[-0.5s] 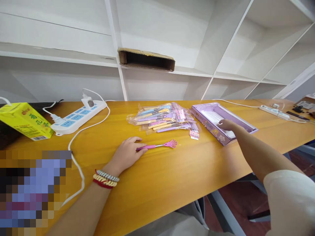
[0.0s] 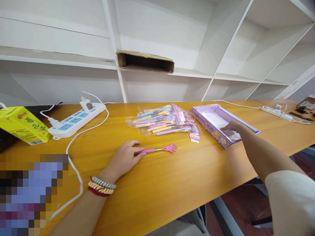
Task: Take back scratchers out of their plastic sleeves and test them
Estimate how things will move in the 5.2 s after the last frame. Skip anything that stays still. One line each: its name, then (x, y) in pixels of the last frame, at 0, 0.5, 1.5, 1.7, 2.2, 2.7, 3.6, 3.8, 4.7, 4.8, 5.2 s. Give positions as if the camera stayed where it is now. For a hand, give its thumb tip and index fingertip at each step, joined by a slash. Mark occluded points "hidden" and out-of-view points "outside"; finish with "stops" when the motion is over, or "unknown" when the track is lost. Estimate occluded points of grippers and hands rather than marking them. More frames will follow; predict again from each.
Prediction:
pink back scratcher: (156, 150) (156, 149) (120, 123) (119, 126) (130, 132) (135, 130) (161, 144) stops
clear plastic sleeve: hidden (229, 115) (157, 167) (159, 166) (158, 138) (159, 138) (187, 127) (188, 126) (182, 127) (183, 125) (185, 125)
left hand: (144, 153)/(147, 150) (145, 151)/(145, 152) (136, 140)/(134, 143) (136, 140)/(133, 143) (141, 143)/(141, 146) (151, 147)/(145, 148) (156, 154)/(155, 161) (157, 155)/(155, 162) (155, 155)/(151, 162) stops

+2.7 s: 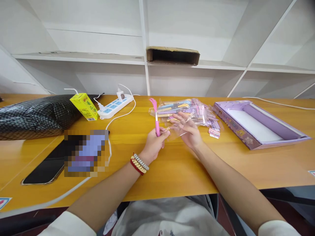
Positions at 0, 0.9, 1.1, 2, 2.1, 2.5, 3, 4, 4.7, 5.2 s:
pink back scratcher: (157, 117) (180, 132) (181, 133) (179, 133) (180, 133) (179, 132) (179, 133) (179, 132) (171, 154) (166, 127)
clear plastic sleeve: (178, 125) (207, 117) (209, 116) (202, 116) (203, 115) (205, 115) (209, 116) (193, 120) (169, 129) (151, 92)
left hand: (170, 131)/(165, 132) (175, 137)/(173, 144) (175, 138)/(173, 144) (173, 138)/(169, 144) (173, 138)/(169, 143) (173, 137)/(168, 144) (173, 138)/(168, 143) (174, 135)/(172, 131) (174, 135)/(174, 136) (168, 128)/(167, 129)
right hand: (183, 126)/(183, 114) (213, 110)/(204, 104) (223, 108)/(207, 105) (224, 110)/(199, 105) (225, 110)/(202, 105) (227, 110)/(205, 104) (230, 109)/(210, 103) (195, 112)/(185, 111) (165, 143)/(164, 146) (162, 149)/(168, 144)

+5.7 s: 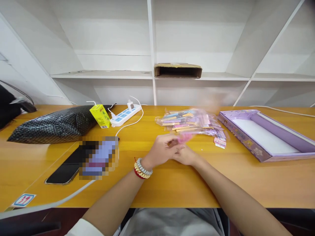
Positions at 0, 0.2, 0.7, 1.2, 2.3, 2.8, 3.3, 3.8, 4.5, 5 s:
pink back scratcher: (177, 140) (173, 135) (168, 133) (165, 130) (156, 134) (164, 130) (160, 129) (164, 122) (172, 124) (170, 125)
clear plastic sleeve: (198, 119) (191, 107) (166, 96) (164, 107) (154, 130) (163, 134) (159, 126) (162, 120) (172, 119) (171, 123)
left hand: (183, 146)/(181, 146) (177, 138)/(176, 139) (172, 135)/(173, 136) (168, 133)/(168, 132) (161, 128)/(160, 132) (170, 136)/(169, 138) (167, 133)/(166, 137) (173, 142)/(172, 136) (175, 145)/(178, 140) (172, 141)/(171, 139)
right hand: (166, 158)/(164, 149) (164, 161)/(161, 151) (168, 151)/(167, 152) (168, 154)/(169, 149) (166, 156)/(164, 140) (169, 151)/(165, 139) (168, 151)/(166, 150) (171, 144)/(175, 142) (174, 145)/(179, 146) (200, 134)/(202, 134)

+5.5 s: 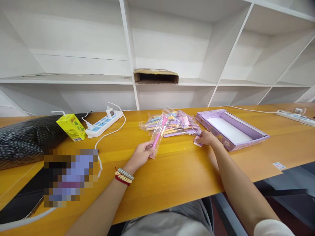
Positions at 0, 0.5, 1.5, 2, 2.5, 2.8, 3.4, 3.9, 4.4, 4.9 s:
pink back scratcher: (159, 132) (165, 145) (165, 144) (162, 145) (163, 147) (164, 146) (164, 146) (165, 147) (164, 146) (161, 139)
clear plastic sleeve: (159, 132) (166, 144) (166, 144) (164, 145) (165, 146) (165, 146) (166, 146) (166, 147) (165, 146) (162, 138)
pink label card: (198, 142) (186, 130) (188, 129) (184, 135) (183, 138) (184, 138) (183, 137) (183, 139) (182, 136) (182, 132)
left hand: (157, 149)/(157, 145) (157, 155)/(158, 155) (153, 152)/(152, 149) (151, 152)/(151, 149) (154, 152)/(153, 149) (154, 152)/(153, 150) (154, 152)/(152, 149) (155, 153)/(154, 150) (155, 152)/(153, 152) (145, 139)/(140, 138)
right hand: (196, 141)/(200, 141) (183, 130)/(183, 131) (187, 133)/(191, 128) (186, 135)/(184, 133) (185, 136)/(189, 134) (186, 138)/(187, 138) (186, 133)/(184, 134) (182, 139)/(184, 141) (180, 137)/(184, 142) (182, 130)/(186, 138)

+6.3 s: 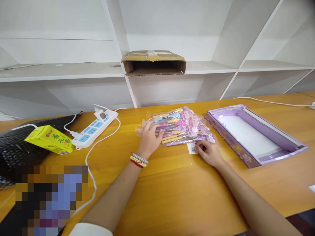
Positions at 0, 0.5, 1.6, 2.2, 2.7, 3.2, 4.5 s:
left hand: (161, 130)/(161, 127) (158, 200)/(158, 173) unknown
right hand: (197, 146)/(197, 148) (196, 149)/(195, 147) (216, 145)/(213, 145) (211, 146)/(209, 144) (212, 146)/(211, 144) (210, 148)/(209, 145) (207, 149)/(207, 147)

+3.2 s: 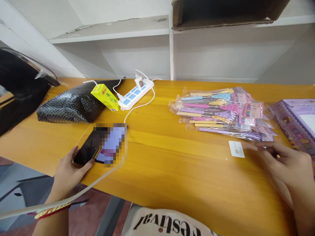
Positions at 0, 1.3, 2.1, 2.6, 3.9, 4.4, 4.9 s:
left hand: (92, 158)/(78, 148) (89, 156)/(81, 148) (90, 156)/(82, 147) (90, 151)/(83, 140) unknown
right hand: (261, 149)/(259, 146) (256, 149)/(255, 147) (258, 150)/(257, 147) (259, 150)/(258, 146) (256, 151)/(255, 148) (255, 152)/(254, 148) (254, 152)/(253, 148)

